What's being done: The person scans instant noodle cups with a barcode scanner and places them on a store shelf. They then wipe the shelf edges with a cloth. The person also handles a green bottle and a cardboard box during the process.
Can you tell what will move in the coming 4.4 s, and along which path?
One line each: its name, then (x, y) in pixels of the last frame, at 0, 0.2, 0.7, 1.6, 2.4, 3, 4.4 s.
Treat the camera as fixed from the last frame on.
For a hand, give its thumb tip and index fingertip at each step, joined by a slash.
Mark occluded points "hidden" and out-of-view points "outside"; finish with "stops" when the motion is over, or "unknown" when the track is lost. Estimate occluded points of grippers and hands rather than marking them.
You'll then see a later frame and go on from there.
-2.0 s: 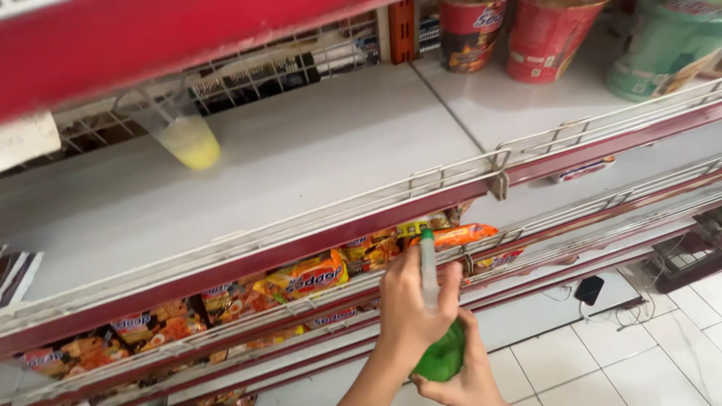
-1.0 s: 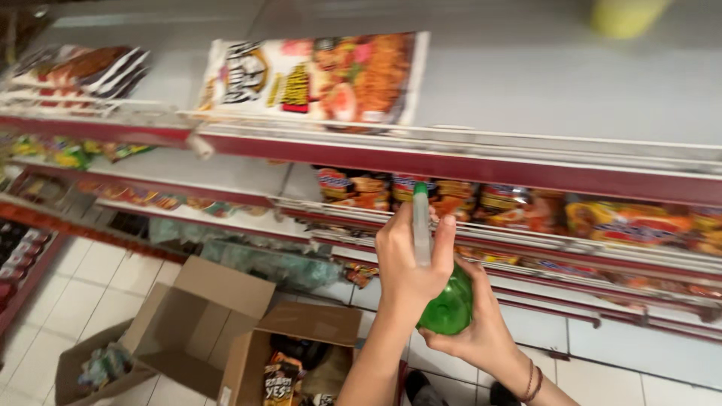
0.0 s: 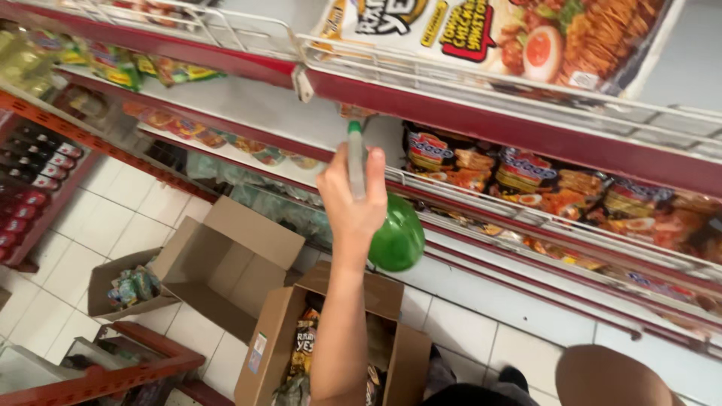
green spray bottle: (389, 222) (380, 233) (399, 292) (557, 349) outside outside (320, 405)
olive cleaning cloth: (394, 357) (394, 357) (394, 357) (394, 357) (394, 357) (394, 357) (368, 334)
left hand: (378, 151)/(370, 156) (368, 171)/(363, 170) (383, 234)/(380, 237) (591, 288)/(577, 291) outside outside (306, 376)/(297, 369)
right hand: (468, 351)/(467, 261) (485, 374)/(459, 280) (397, 329)/(401, 269) (533, 376)/(561, 324) outside outside (380, 344)/(372, 317)

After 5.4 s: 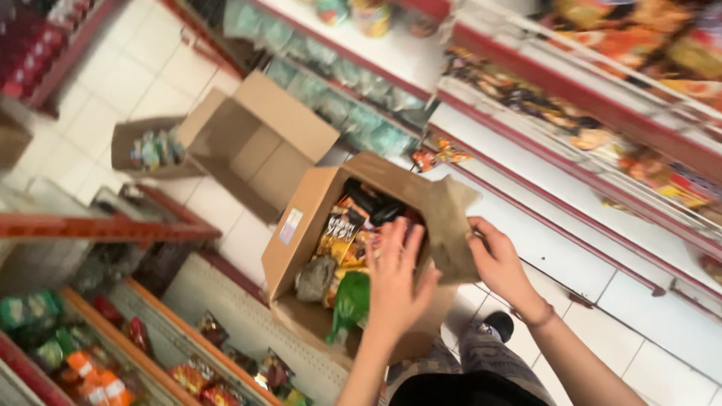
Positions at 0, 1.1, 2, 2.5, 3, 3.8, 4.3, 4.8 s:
right hand: (470, 237)/(459, 229) outside unknown

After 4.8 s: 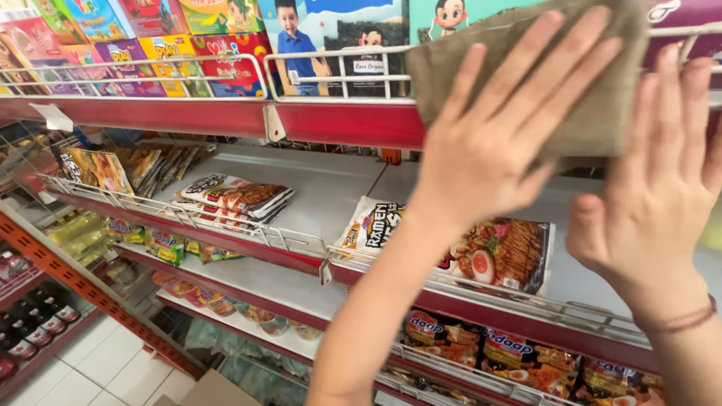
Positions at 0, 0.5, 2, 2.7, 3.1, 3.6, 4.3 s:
olive cleaning cloth: (528, 81) (468, 109) outside hidden hidden outside (379, 135)
left hand: (537, 140)/(593, 55) (499, 177)/(512, 88) unknown
right hand: (590, 186)/(653, 75) (554, 173)/(622, 79) unknown

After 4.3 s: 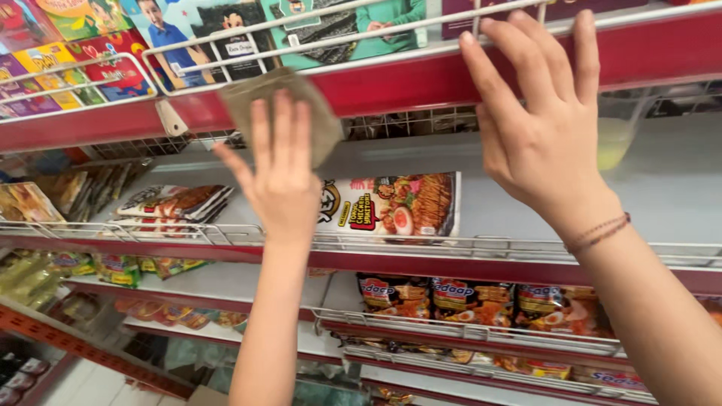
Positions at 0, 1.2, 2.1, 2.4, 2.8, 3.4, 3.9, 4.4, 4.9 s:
olive cleaning cloth: (282, 115) (231, 130) (378, 143) (534, 117) outside outside outside outside (635, 85)
left hand: (281, 147)/(300, 101) (262, 158)/(261, 110) (414, 177)/(407, 111) (601, 163)/(603, 77) outside unknown
right hand: (487, 102)/(470, 44) (458, 114)/(461, 128) (503, 149)/(499, 138) outside outside outside outside outside outside

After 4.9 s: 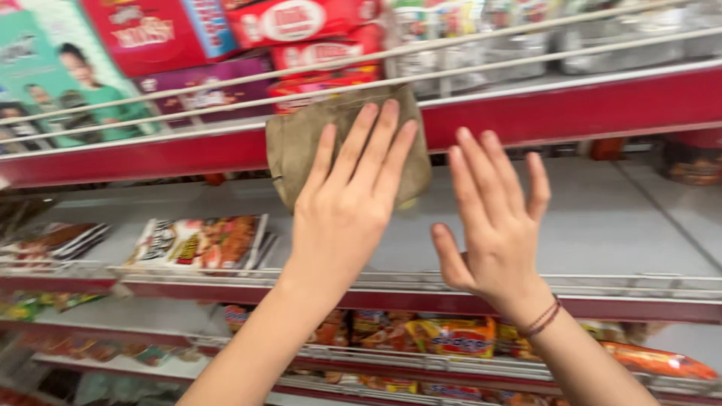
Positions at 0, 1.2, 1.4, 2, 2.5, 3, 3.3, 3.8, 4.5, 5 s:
olive cleaning cloth: (346, 147) (105, 211) (245, 258) (215, 262) (219, 263) (225, 258) (196, 259) (226, 261) (347, 284) (465, 284)
left hand: (381, 178)/(405, 120) (127, 240)/(79, 205) (266, 275)/(273, 255) (245, 274)/(216, 251) (255, 272)/(225, 254) (258, 268)/(230, 245) (220, 263)/(191, 247) (257, 275)/(243, 246) (364, 298)/(377, 277) (474, 307)/(505, 284)
right hand: (436, 217)/(460, 146) (214, 248)/(219, 202) (250, 268)/(273, 225) (283, 273)/(310, 235) (274, 278)/(299, 238) (274, 278)/(296, 238) (270, 278)/(292, 238) (269, 283)/(291, 243) (356, 327)/(370, 300) (486, 345)/(500, 325)

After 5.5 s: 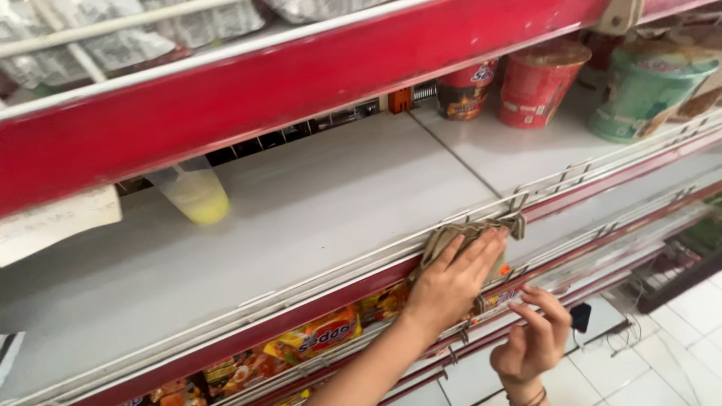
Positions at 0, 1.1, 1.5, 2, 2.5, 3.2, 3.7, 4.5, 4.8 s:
olive cleaning cloth: (468, 250) (191, 394) outside outside outside outside outside outside outside
left hand: (475, 272)/(501, 237) (217, 403)/(226, 367) outside outside outside outside outside outside outside
right hand: (517, 322)/(515, 300) (288, 369)/(271, 380) outside outside outside outside outside outside outside

